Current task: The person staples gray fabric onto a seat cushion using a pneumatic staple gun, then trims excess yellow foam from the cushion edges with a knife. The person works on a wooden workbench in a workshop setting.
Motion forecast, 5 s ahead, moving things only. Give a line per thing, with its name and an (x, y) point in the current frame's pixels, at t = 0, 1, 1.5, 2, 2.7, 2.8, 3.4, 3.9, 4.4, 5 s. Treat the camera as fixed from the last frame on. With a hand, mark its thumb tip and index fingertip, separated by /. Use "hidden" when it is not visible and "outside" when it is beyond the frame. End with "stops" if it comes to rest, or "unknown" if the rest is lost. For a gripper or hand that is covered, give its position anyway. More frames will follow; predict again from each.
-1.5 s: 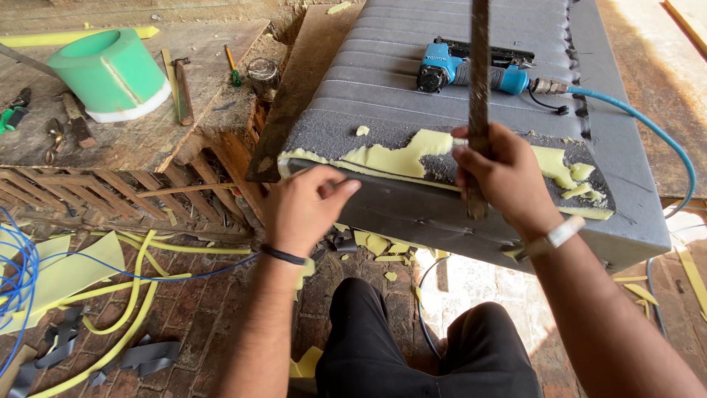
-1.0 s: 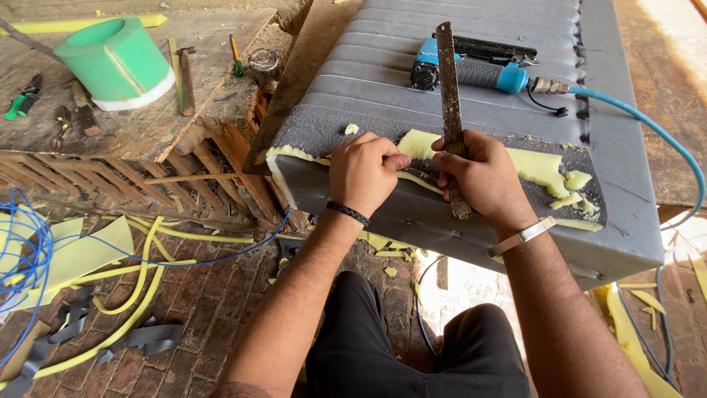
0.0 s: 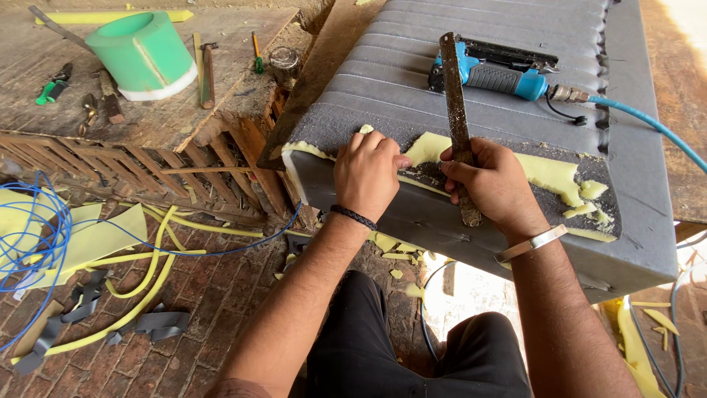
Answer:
long flat metal knife blade: (458, 129) (425, 92) (430, 85) (428, 94) (430, 129) (430, 130) (428, 157) (419, 125) (433, 126) (420, 123)
left hand: (406, 152)/(392, 158) (452, 145)/(444, 142) (438, 144)/(431, 146) (287, 164)/(301, 143) (437, 128)/(438, 125) (431, 131)/(431, 129) (435, 133)/(430, 126) (430, 125)/(433, 127) stops
right hand: (448, 166)/(446, 161) (457, 140)/(462, 133) (452, 132)/(463, 128) (463, 120)/(474, 117) (458, 137)/(460, 131) (456, 142)/(455, 135) (474, 174)/(453, 159) (444, 143)/(428, 128) (461, 136)/(446, 130) (452, 137)/(431, 128)

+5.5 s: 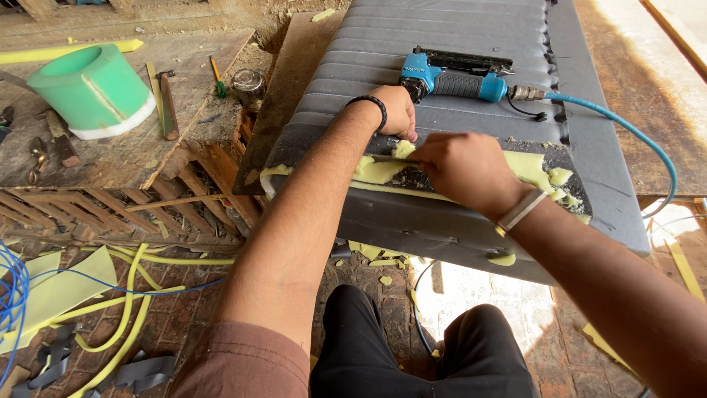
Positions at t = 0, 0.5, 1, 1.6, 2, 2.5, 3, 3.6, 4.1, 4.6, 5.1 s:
long flat metal knife blade: (402, 161) (401, 175) (394, 191) (360, 169) (368, 173) (408, 173) (349, 156) (375, 173) (362, 143) (439, 173) (444, 193)
left hand: (412, 141)/(407, 134) (414, 143)/(410, 135) (413, 143)/(408, 136) (366, 147)/(357, 133) (369, 146)/(360, 134) (372, 150)/(361, 137) (359, 134)/(361, 129) (373, 151)/(363, 137) (365, 130)/(366, 129) (382, 144)/(367, 133) (377, 139)/(363, 135)
right hand: (425, 164)/(410, 157) (434, 181)/(418, 177) (425, 204)/(405, 197) (391, 174)/(367, 168) (403, 152)/(380, 153) (416, 191)/(384, 191) (361, 158)/(356, 152) (394, 182)/(373, 182) (357, 155)/(336, 157) (445, 170)/(413, 188) (472, 164)/(440, 179)

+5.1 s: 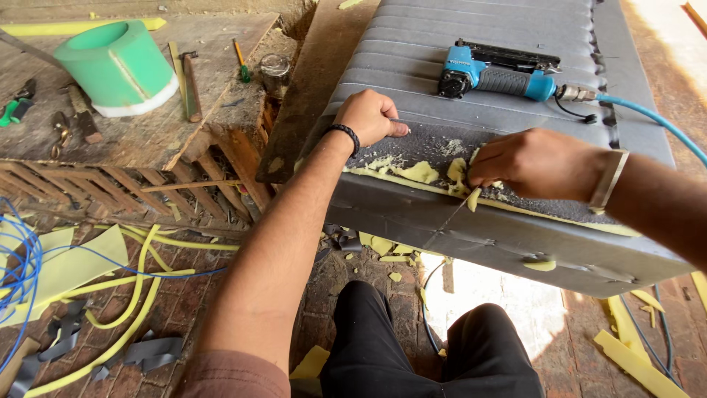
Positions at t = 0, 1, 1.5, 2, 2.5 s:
long flat metal knife blade: (475, 192) (439, 183) (421, 168) (417, 170) (456, 159)
right hand: (506, 164)/(473, 178) (453, 178)/(431, 184) (445, 160)/(427, 158) (437, 159)/(425, 158) (474, 146)/(466, 144)

